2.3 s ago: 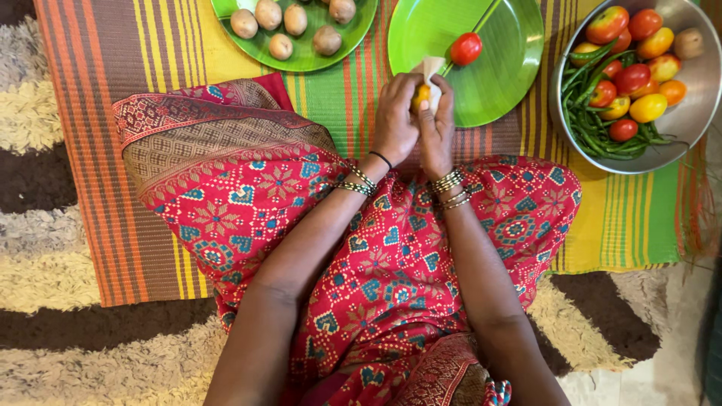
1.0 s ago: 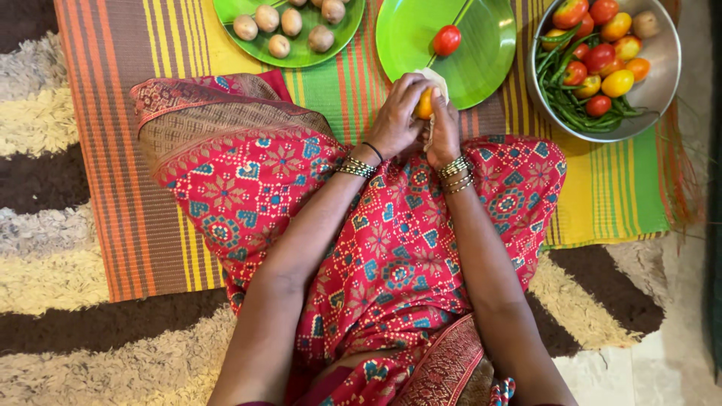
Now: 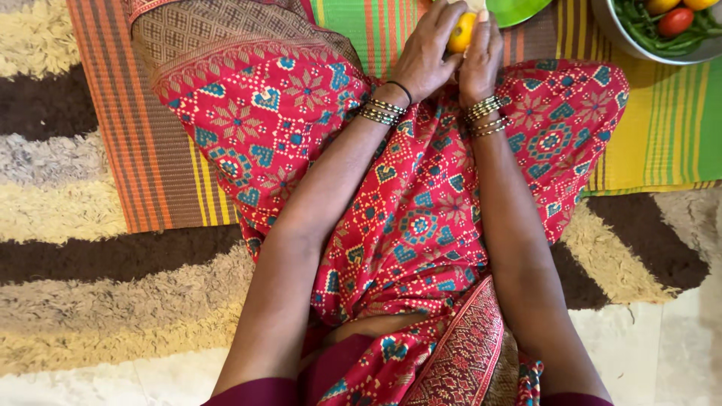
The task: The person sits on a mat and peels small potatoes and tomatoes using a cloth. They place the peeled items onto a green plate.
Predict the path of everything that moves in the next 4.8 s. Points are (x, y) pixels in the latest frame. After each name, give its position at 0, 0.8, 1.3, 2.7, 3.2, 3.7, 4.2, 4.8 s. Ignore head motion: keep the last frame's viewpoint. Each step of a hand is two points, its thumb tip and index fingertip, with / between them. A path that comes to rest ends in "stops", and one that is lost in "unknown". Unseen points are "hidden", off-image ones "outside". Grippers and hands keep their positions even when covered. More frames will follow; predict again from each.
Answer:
yellow-orange tomato: (461, 32) outside outside (466, 2) (472, 4) (474, 1) (482, 1) (473, 1)
small beige cloth: (475, 9) outside outside outside (479, 6) (473, 43) (481, 44) (480, 7)
left hand: (461, 57)/(464, 9) (476, 9)/outside (471, 8)/outside (465, 25)/outside (471, 23)/outside (470, 23)/outside (478, 26)/outside (476, 21)/outside
right hand: (485, 20)/(471, 13) outside outside outside/(470, 3) outside/(473, 1) outside/(475, 10) outside/(476, 13) outside/(476, 12)

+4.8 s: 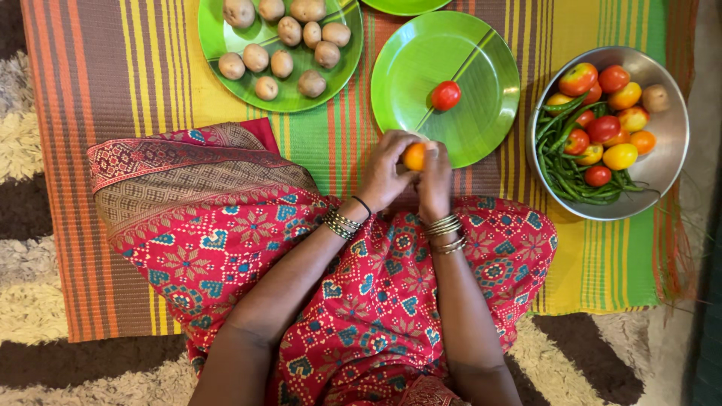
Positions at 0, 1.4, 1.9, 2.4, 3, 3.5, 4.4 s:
yellow-orange tomato: (416, 157) (421, 150) (417, 157) (417, 160) (422, 156) (401, 144) (422, 155)
small beige cloth: (429, 147) (427, 147) (427, 146) hidden hidden (438, 152) (424, 131)
left hand: (420, 171)/(420, 141) (411, 170)/(426, 139) (416, 171)/(428, 136) (422, 174)/(430, 139) (422, 174)/(426, 137) (416, 161)/(407, 127) (420, 172)/(421, 136)
right hand: (434, 144)/(427, 147) (424, 144)/(426, 141) (425, 143)/(425, 141) (439, 138)/(430, 150) (440, 141)/(427, 149) (436, 145)/(450, 131) (443, 134)/(426, 120)

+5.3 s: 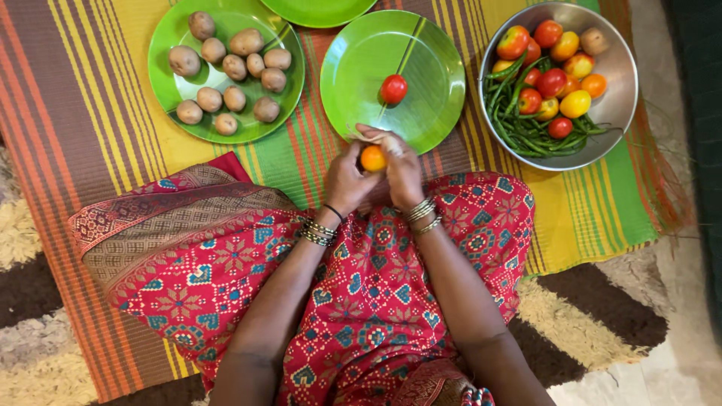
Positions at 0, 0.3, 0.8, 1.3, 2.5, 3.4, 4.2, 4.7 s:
yellow-orange tomato: (373, 159) (345, 142) (348, 147) (355, 147) (368, 153) (364, 148) stops
small beige cloth: (380, 141) (360, 139) (360, 147) (367, 147) (383, 144) (379, 149) (372, 150) (378, 146)
left hand: (382, 166)/(369, 145) (353, 141)/(354, 133) (359, 152)/(350, 132) (372, 157)/(359, 128) (377, 166)/(368, 137) (371, 158)/(363, 134) stops
right hand: (377, 145)/(365, 135) (364, 154)/(350, 142) (359, 157)/(347, 145) (364, 149)/(353, 136) (380, 141)/(364, 129) (376, 142)/(361, 133) stops

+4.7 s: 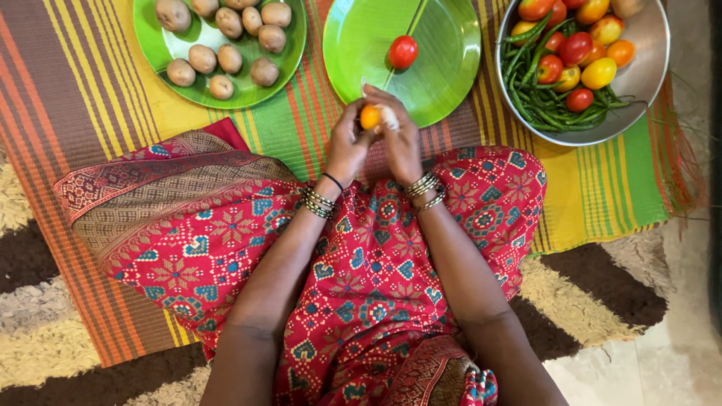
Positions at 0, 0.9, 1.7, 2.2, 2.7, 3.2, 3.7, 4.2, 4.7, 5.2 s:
yellow-orange tomato: (371, 117) (378, 121) (359, 113) (359, 113) (361, 117) (360, 112) (361, 114) (357, 111) stops
small beige cloth: (387, 115) (391, 105) (369, 114) (371, 114) stops
left hand: (382, 129)/(372, 98) (386, 133)/(374, 109) (369, 120)/(358, 97) (370, 124)/(357, 99) (372, 125)/(362, 99) (370, 123)/(358, 97) (372, 125)/(360, 97) (371, 120)/(358, 98) (369, 119)/(358, 95) (363, 111)/(359, 94)

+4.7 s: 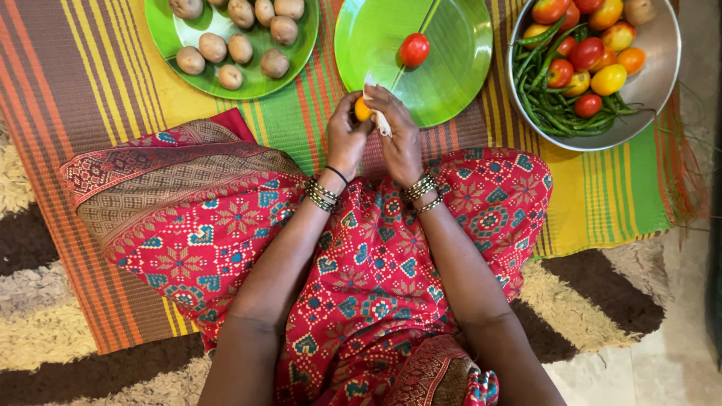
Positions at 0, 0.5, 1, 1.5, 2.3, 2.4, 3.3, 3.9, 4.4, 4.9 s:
yellow-orange tomato: (364, 108) (363, 107) (366, 110) (370, 109) (377, 113) (372, 109) (378, 112) (375, 107) (376, 109) (378, 119)
small beige cloth: (380, 116) (381, 117) (382, 117) (388, 115) (396, 105) (393, 105) (395, 104) (397, 104) (396, 106) (392, 113)
left hand: (376, 118)/(365, 93) (371, 109)/(367, 92) (377, 117)/(366, 100) (381, 116)/(368, 97) (388, 124)/(373, 99) (383, 120)/(367, 97) (388, 123)/(372, 101) (378, 113)/(373, 93) (380, 116)/(373, 96) (388, 129)/(380, 107)
right hand: (380, 119)/(369, 101) (382, 119)/(371, 97) (379, 119)/(370, 98) (382, 111)/(377, 95) (393, 103)/(381, 87) (390, 109)/(381, 90) (392, 106)/(383, 89) (393, 106)/(384, 88) (391, 105)/(382, 90) (386, 108)/(374, 95)

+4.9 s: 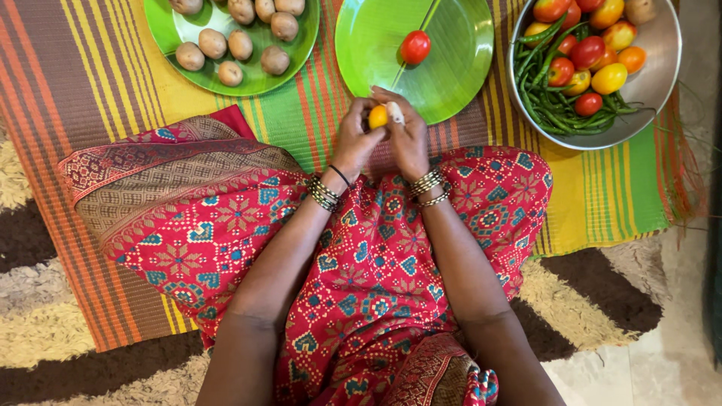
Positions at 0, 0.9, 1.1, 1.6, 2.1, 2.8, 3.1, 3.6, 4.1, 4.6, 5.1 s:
yellow-orange tomato: (379, 117) (372, 104) (374, 109) (373, 110) (372, 109) (370, 108) (386, 112) (380, 101) (397, 82) (401, 79) (406, 75)
small beige cloth: (394, 112) (399, 100) (392, 111) (384, 115) (384, 115) (385, 111) (403, 104) (413, 105) (473, 93) (448, 90) (438, 91)
left hand: (389, 127)/(381, 105) (378, 109)/(369, 92) (386, 115)/(376, 96) (382, 118)/(377, 93) (382, 119)/(372, 94) (379, 117)/(372, 92) (381, 117)/(381, 100) (389, 114)/(370, 88) (399, 97)/(404, 65) (468, 77)/(474, 54) (587, 75)/(595, 60)
right hand: (388, 106)/(376, 93) (402, 99)/(386, 86) (387, 107)/(376, 91) (381, 111)/(376, 95) (385, 114)/(375, 96) (381, 112)/(375, 93) (406, 96)/(392, 90) (440, 94)/(427, 101) (501, 91)/(490, 85) (473, 84)/(462, 79) (463, 81)/(452, 70)

